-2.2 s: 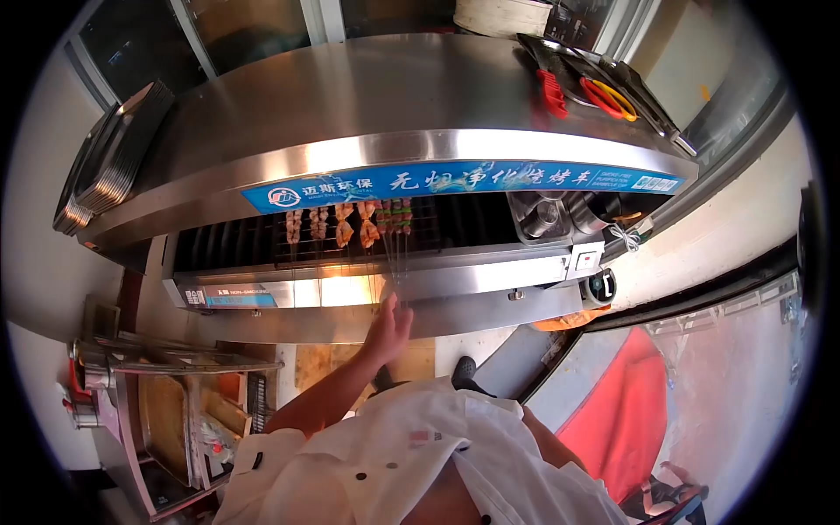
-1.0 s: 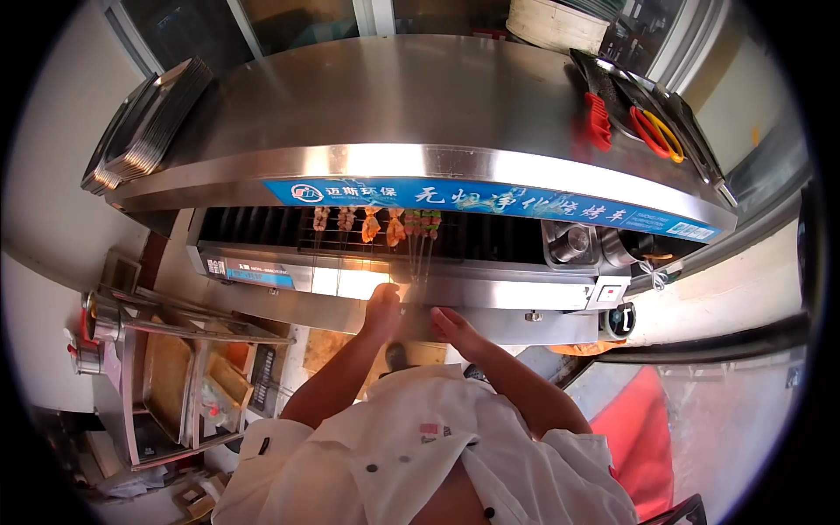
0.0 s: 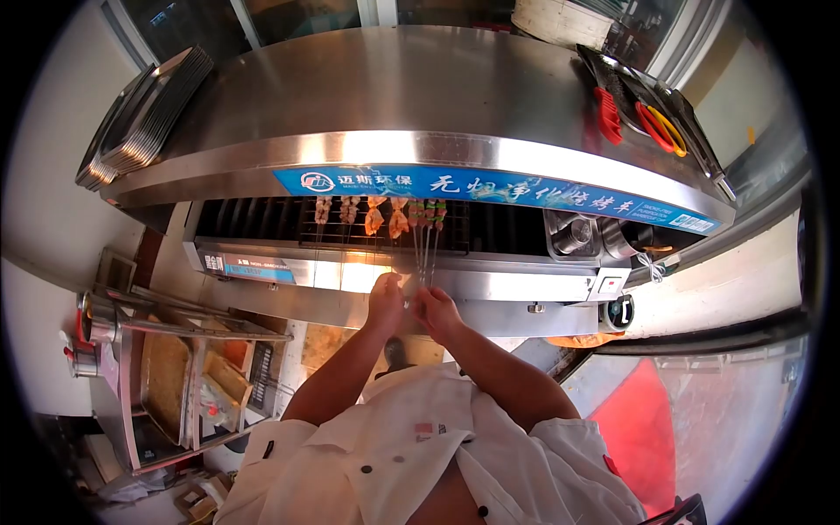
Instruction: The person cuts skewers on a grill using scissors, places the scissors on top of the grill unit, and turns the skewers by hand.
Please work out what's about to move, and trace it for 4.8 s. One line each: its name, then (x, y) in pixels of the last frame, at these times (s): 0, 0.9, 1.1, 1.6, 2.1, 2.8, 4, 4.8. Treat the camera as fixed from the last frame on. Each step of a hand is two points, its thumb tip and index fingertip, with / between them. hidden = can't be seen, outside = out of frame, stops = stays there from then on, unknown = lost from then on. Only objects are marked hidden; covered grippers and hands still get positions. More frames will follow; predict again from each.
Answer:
left hand: (395, 277)/(401, 279) (393, 268)/(399, 270) (394, 272)/(393, 270) (426, 277)/(426, 277) (423, 274)/(424, 271) (425, 272)/(426, 271) (424, 274)/(427, 277) (423, 278)/(425, 285)
right hand: (420, 289)/(418, 293) (425, 287)/(424, 291) (424, 288)/(422, 290) (425, 291)/(425, 294) (434, 284)/(431, 288) (439, 281)/(431, 280) stops

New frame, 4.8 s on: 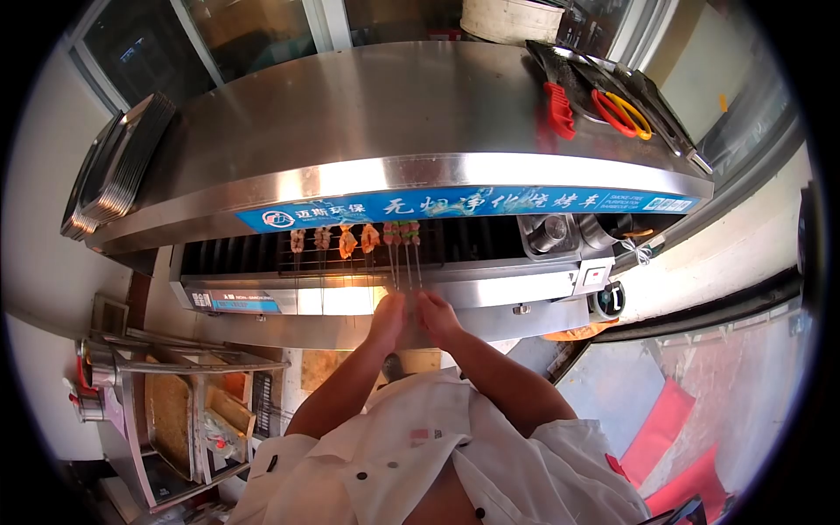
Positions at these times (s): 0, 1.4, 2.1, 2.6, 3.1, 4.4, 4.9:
left hand: (401, 295)/(404, 302) (426, 349)/(409, 341) (406, 302)/(388, 286) (408, 290)/(398, 283) (402, 282)/(423, 284) (408, 287)/(413, 290) (408, 294)/(412, 293)
right hand: (420, 294)/(414, 296) (539, 386)/(541, 381) (544, 390)/(541, 391) (549, 379)/(545, 380) (542, 390)/(538, 391) (512, 394)/(507, 394) (513, 380)/(512, 379)

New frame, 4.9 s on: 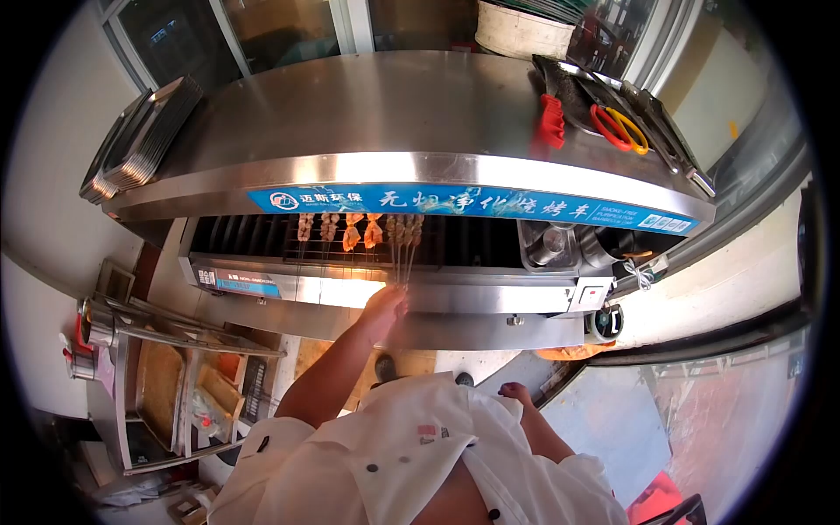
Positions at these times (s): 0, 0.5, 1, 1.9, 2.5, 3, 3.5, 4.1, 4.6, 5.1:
left hand: (403, 291)/(407, 290) (401, 292)/(401, 292) (400, 294)/(403, 294) (395, 289)/(402, 291) (385, 336)/(393, 339) (380, 316)/(379, 315) stops
right hand: (501, 391)/(500, 390) (408, 295)/(402, 300) (408, 295)/(401, 298) (415, 298)/(415, 303) (448, 327)/(444, 333) (511, 434)/(512, 437) (510, 431)/(503, 432) (507, 426)/(502, 429) (508, 421)/(503, 423) (508, 418)/(505, 421)

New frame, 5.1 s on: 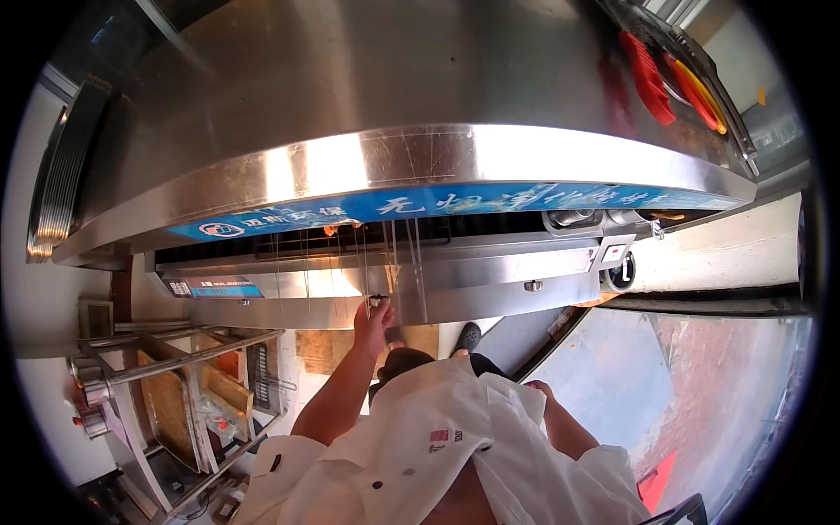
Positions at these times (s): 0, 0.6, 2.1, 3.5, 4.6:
left hand: (386, 302)/(381, 300) (386, 301)/(381, 300) (368, 409)/(357, 404) (311, 390)/(308, 396) (308, 397)/(307, 399)
right hand: (528, 384)/(526, 387) (529, 377)/(526, 381) (535, 349)/(533, 355) (470, 403)/(473, 405) (465, 407)/(462, 407)

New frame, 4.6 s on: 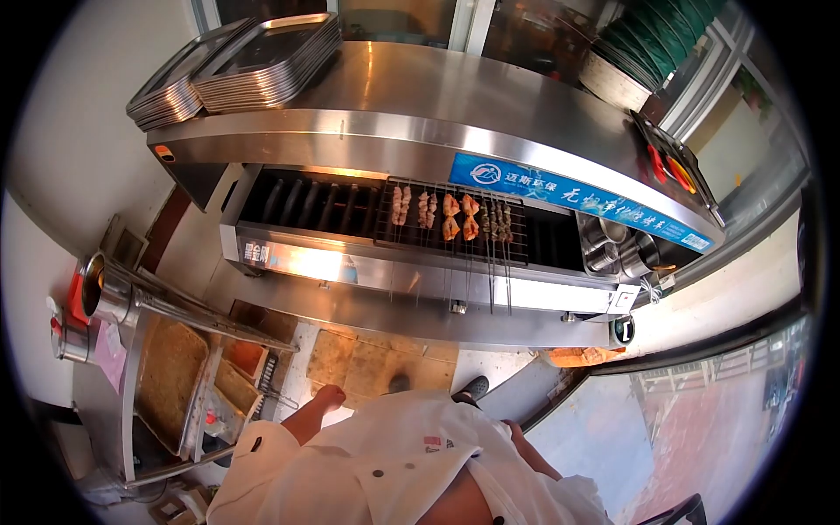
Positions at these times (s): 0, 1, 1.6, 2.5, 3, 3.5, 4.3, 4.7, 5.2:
left hand: (347, 399)/(342, 403) (348, 401)/(343, 395) (349, 398)/(344, 392) (349, 392)/(347, 396) (373, 337)/(372, 337) (394, 277)/(393, 275) (388, 272)/(390, 274) (402, 290)/(391, 274) (421, 274)/(422, 275)

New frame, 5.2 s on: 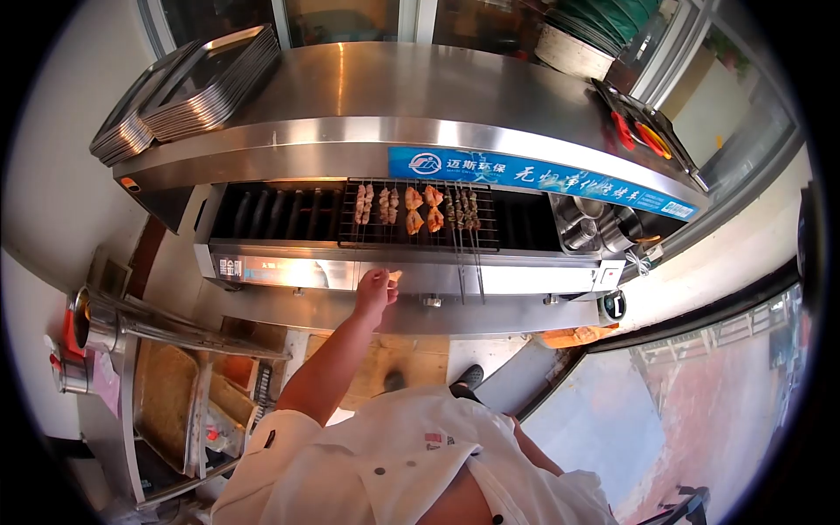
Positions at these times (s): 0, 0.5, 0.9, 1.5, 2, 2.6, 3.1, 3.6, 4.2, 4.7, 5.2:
left hand: (387, 272)/(389, 273) (383, 272)/(386, 274) (410, 295)/(398, 275) (421, 278)/(405, 265) (416, 276)/(406, 264) (423, 289)/(405, 271) (428, 297)/(408, 277) (429, 299)/(414, 279) (429, 297)/(419, 282) (425, 298)/(415, 283) (423, 292)/(403, 272)
right hand: (497, 417)/(491, 418) (498, 420)/(493, 420) (502, 415)/(497, 417) (526, 392)/(522, 395) (543, 376)/(545, 378) (505, 392)/(507, 387) (527, 397)/(529, 383) (577, 427)/(561, 398) (558, 416)/(549, 385) (553, 413)/(541, 388) (551, 413)/(540, 386)

